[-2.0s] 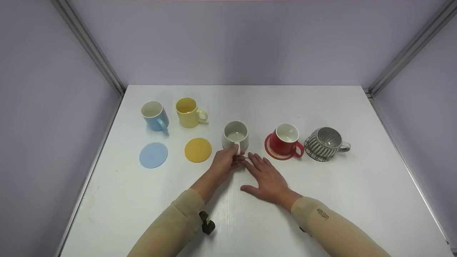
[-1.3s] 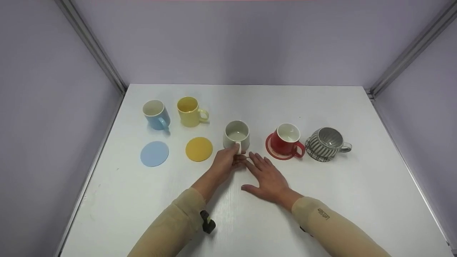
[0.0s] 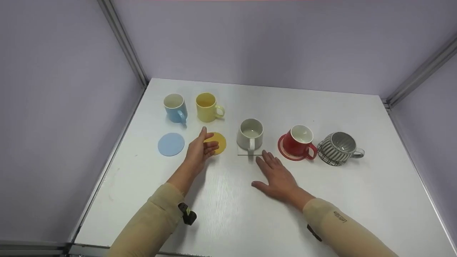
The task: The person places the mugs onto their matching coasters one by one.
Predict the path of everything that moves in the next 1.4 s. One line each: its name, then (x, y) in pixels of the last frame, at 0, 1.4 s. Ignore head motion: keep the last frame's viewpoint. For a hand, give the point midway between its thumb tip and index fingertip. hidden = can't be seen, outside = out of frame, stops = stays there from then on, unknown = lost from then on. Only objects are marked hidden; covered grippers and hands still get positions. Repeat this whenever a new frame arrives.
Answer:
left hand: (208, 132) (199, 112)
right hand: (253, 171) (210, 171)

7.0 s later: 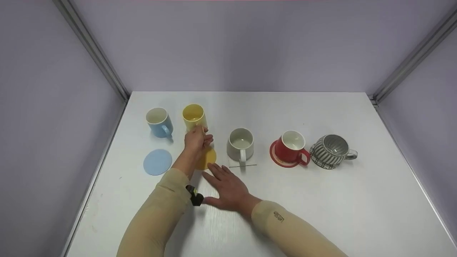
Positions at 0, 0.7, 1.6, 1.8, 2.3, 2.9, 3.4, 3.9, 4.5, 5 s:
yellow mug: (195, 119) (196, 117) (202, 123) (202, 126) (200, 134) (199, 140) (199, 143) stops
left hand: (203, 129) (203, 128) (205, 135) (205, 138) (202, 146) (200, 153) (200, 157) (201, 158) stops

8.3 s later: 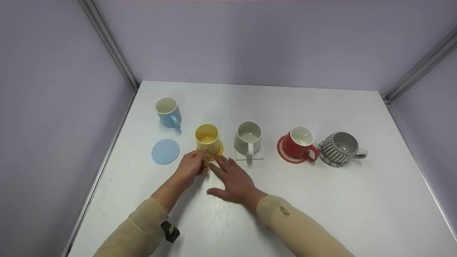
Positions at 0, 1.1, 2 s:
left hand: (205, 154) (156, 125) (160, 120)
right hand: (207, 177) (199, 195) (167, 176)

